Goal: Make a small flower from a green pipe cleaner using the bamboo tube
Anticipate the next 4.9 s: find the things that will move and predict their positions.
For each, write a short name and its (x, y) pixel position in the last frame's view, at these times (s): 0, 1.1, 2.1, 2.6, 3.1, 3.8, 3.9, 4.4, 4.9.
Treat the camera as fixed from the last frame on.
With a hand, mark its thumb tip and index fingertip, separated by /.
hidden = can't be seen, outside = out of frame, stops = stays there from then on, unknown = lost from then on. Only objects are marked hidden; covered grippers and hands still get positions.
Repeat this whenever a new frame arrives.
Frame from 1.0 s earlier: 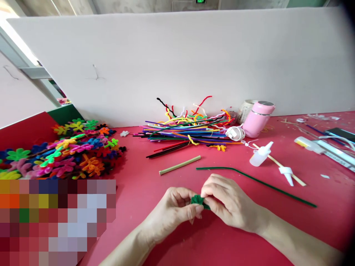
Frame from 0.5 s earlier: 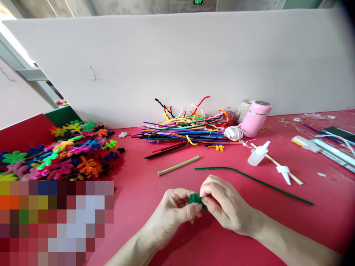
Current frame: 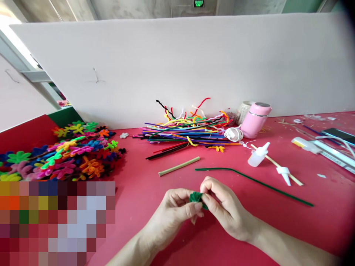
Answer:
small dark green pipe cleaner flower: (197, 198) (200, 203) (199, 203) (202, 204) (200, 204) (201, 203) (201, 203) (200, 206) (202, 211)
left hand: (201, 206)/(203, 207) (202, 205)/(206, 212) (203, 204)/(204, 211) (202, 204)/(206, 212) (204, 204)/(205, 213) (203, 204)/(206, 213) (203, 204)/(205, 213) (205, 211)/(203, 217) (206, 214)/(206, 224)
right hand: (206, 195)/(207, 202) (208, 201)/(204, 205) (205, 200)/(201, 202) (207, 200)/(204, 204) (207, 203)/(202, 204) (205, 198)/(204, 202) (205, 198)/(204, 201) (204, 202)/(204, 206) (203, 206)/(201, 211)

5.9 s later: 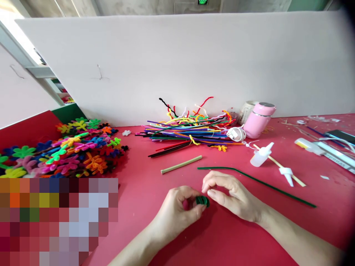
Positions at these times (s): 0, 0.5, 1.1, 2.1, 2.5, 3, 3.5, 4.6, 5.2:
small dark green pipe cleaner flower: (202, 201) (200, 198) (202, 205) (197, 199) (198, 194) (201, 191) (205, 196) (205, 201) (203, 197)
left hand: (203, 205)/(206, 207) (198, 203)/(203, 207) (205, 211)/(203, 219) (196, 200)/(197, 207) (198, 199)/(198, 205) (198, 199)/(203, 198) (200, 204)/(207, 205) (198, 215)/(207, 224) (198, 204)/(206, 210)
right hand: (209, 195)/(207, 199) (210, 197)/(205, 199) (206, 203)/(204, 208) (207, 199)/(205, 200) (202, 196)/(205, 202) (203, 190)/(207, 199) (212, 200)/(217, 203) (209, 207)/(212, 213) (205, 200)/(204, 205)

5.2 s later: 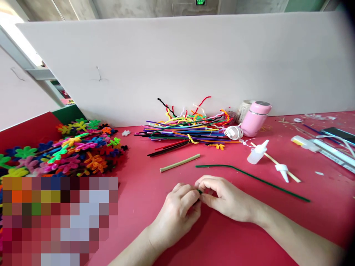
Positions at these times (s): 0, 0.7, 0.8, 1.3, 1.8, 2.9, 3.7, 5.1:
small dark green pipe cleaner flower: (200, 193) (196, 191) (197, 188) (195, 182) (190, 179) (192, 187) (193, 188) (206, 199)
left hand: (195, 200)/(202, 205) (196, 198)/(201, 200) (195, 194)/(199, 195) (195, 188)/(193, 185) (189, 181)/(190, 181) (198, 191)/(197, 196) (197, 189)/(199, 199) (196, 207)/(201, 215)
right hand: (202, 196)/(201, 201) (201, 188)/(199, 194) (203, 178)/(200, 182) (202, 184)/(195, 180) (201, 186)/(197, 181) (202, 192)/(198, 193) (204, 190)/(199, 191) (200, 190)/(206, 200)

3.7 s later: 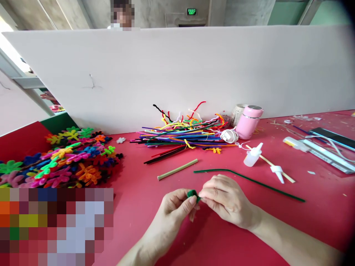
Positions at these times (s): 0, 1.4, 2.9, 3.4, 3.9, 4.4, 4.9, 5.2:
small dark green pipe cleaner flower: (193, 196) (206, 207) (190, 190) (183, 188) (183, 189) (187, 193) (191, 191) (192, 191)
left hand: (197, 197)/(199, 208) (197, 216)/(202, 224) (192, 194)/(194, 195) (189, 192)/(191, 190) (188, 193)/(189, 191) (191, 197)/(193, 197) stops
right hand: (204, 198)/(199, 199) (200, 197)/(206, 207) (195, 187)/(198, 197) (188, 185)/(193, 195) (189, 192)/(190, 196) (193, 186)/(191, 190) (196, 187)/(193, 186) (197, 189)/(193, 188)

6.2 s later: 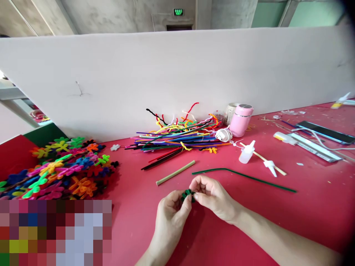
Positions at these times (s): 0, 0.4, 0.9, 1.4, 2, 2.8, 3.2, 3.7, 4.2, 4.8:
small dark green pipe cleaner flower: (188, 195) (188, 197) (187, 197) (191, 202) (193, 205) (193, 202) (193, 202) (194, 200) (192, 202) (192, 203)
left hand: (192, 196)/(192, 202) (190, 200)/(193, 203) (191, 197)/(193, 203) (191, 196)/(191, 208) (192, 200)/(193, 212) (192, 198)/(192, 209) (194, 200)/(194, 210) (189, 205)/(196, 206) (192, 208)/(196, 213) (196, 205)/(195, 213)
right hand: (195, 196)/(193, 192) (196, 195)/(193, 197) (195, 195)/(190, 196) (195, 198)/(196, 204) (196, 200)/(195, 206) (196, 198)/(197, 204) (196, 197)/(199, 204) (194, 196)/(204, 203) stops

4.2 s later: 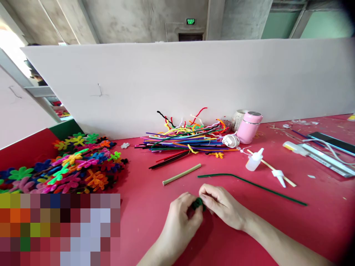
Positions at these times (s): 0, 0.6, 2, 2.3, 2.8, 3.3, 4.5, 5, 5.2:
left hand: (198, 209)/(202, 215) (202, 206)/(201, 214) (199, 199)/(199, 204) (196, 197)/(198, 206) (198, 197)/(199, 211) (201, 204)/(203, 216) (204, 203)/(203, 210) (200, 208)/(200, 209) (200, 207)/(200, 213)
right hand: (201, 198)/(207, 206) (203, 200)/(209, 207) (202, 191)/(205, 201) (201, 193)/(204, 200) (203, 196)/(202, 197) (207, 205)/(207, 206) (206, 205)/(207, 205) (201, 206)/(201, 208) (201, 204)/(200, 208)

